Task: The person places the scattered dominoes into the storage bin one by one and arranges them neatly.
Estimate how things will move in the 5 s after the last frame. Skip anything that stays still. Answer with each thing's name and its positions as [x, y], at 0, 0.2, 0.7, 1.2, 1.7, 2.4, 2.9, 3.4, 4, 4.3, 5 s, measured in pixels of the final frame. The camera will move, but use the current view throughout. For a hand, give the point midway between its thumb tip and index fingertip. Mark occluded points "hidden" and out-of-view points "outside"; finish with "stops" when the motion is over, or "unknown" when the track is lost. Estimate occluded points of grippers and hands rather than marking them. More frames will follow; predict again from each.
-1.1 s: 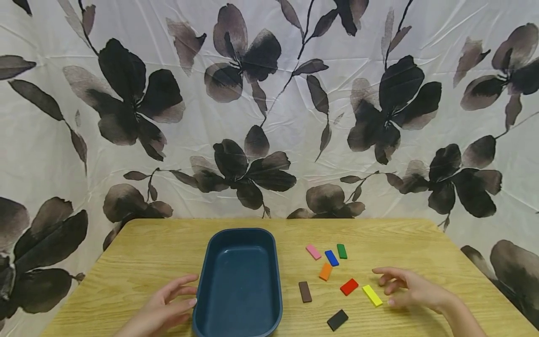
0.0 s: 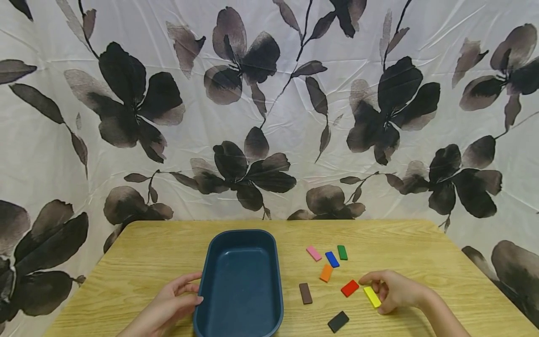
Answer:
yellow domino: [372, 297] [372, 297] [369, 289] [362, 273] [346, 259] [317, 246] [302, 239] [288, 233] [266, 232] [255, 234] [241, 240]
right hand: [357, 295] [358, 296] [358, 289] [350, 273] [336, 260] [308, 248] [294, 241] [278, 236] [257, 235] [247, 237] [232, 242]

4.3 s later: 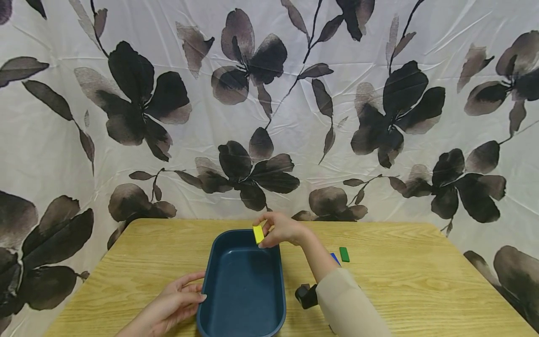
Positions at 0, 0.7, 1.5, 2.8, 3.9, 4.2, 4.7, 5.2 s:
yellow domino: [259, 234] [244, 239] [230, 257] [229, 267] stops
right hand: [250, 236] [236, 241] [222, 259] [223, 264] [245, 236] [260, 234] [289, 240] [312, 250]

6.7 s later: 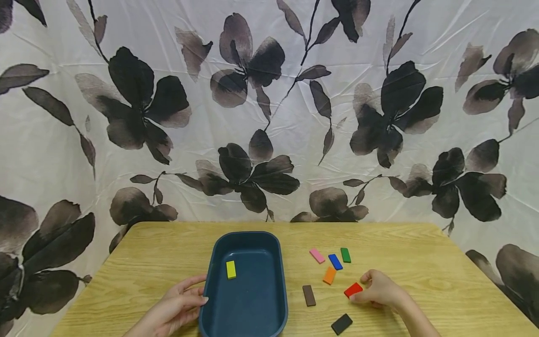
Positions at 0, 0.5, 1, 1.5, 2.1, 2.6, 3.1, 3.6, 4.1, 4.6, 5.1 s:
red domino: [353, 290] [354, 289] [352, 283] [350, 277] [345, 269] [338, 262] [324, 257] [310, 252] [301, 246] [291, 242] [281, 239]
right hand: [348, 290] [345, 291] [343, 284] [340, 279] [334, 269] [328, 263] [314, 258] [302, 253] [292, 247] [282, 244] [272, 241]

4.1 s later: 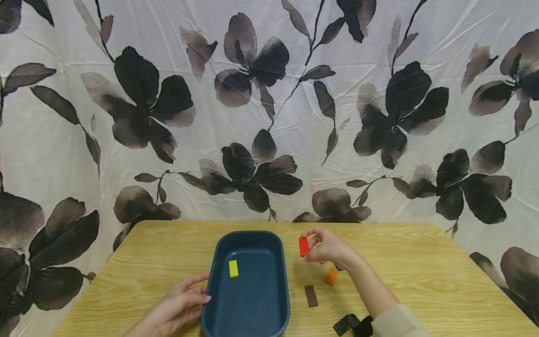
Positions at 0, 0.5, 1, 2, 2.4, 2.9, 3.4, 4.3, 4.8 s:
red domino: [304, 246] [294, 242] [284, 239] [262, 234] [255, 235] [248, 237] [240, 244] [236, 250] [240, 253]
right hand: [295, 248] [285, 244] [275, 241] [254, 236] [247, 237] [240, 239] [232, 245] [228, 251] [233, 254]

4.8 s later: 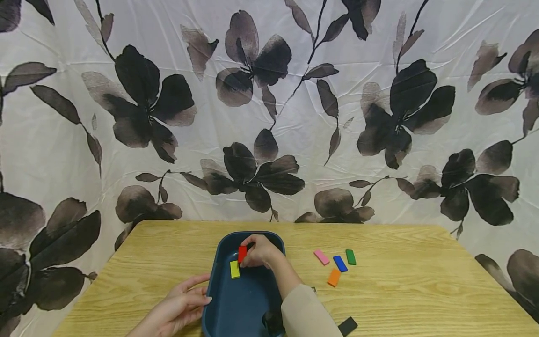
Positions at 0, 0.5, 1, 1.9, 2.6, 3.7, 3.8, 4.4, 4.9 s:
right hand: [234, 255] [237, 260] [236, 261] [235, 254] [239, 240] [272, 231] [276, 231] [298, 233] [316, 236]

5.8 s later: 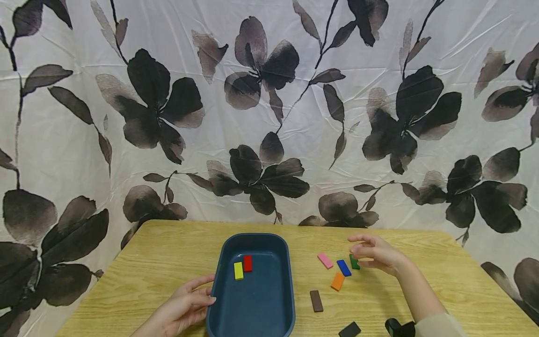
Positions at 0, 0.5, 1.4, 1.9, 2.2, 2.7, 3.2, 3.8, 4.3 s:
green domino: [355, 262] [355, 262] [355, 262] [354, 261] [355, 259] [356, 259] [351, 252] [339, 245] [323, 240]
right hand: [341, 245] [347, 252] [346, 260] [345, 262] [346, 261] [346, 260] [342, 253] [331, 245] [314, 240]

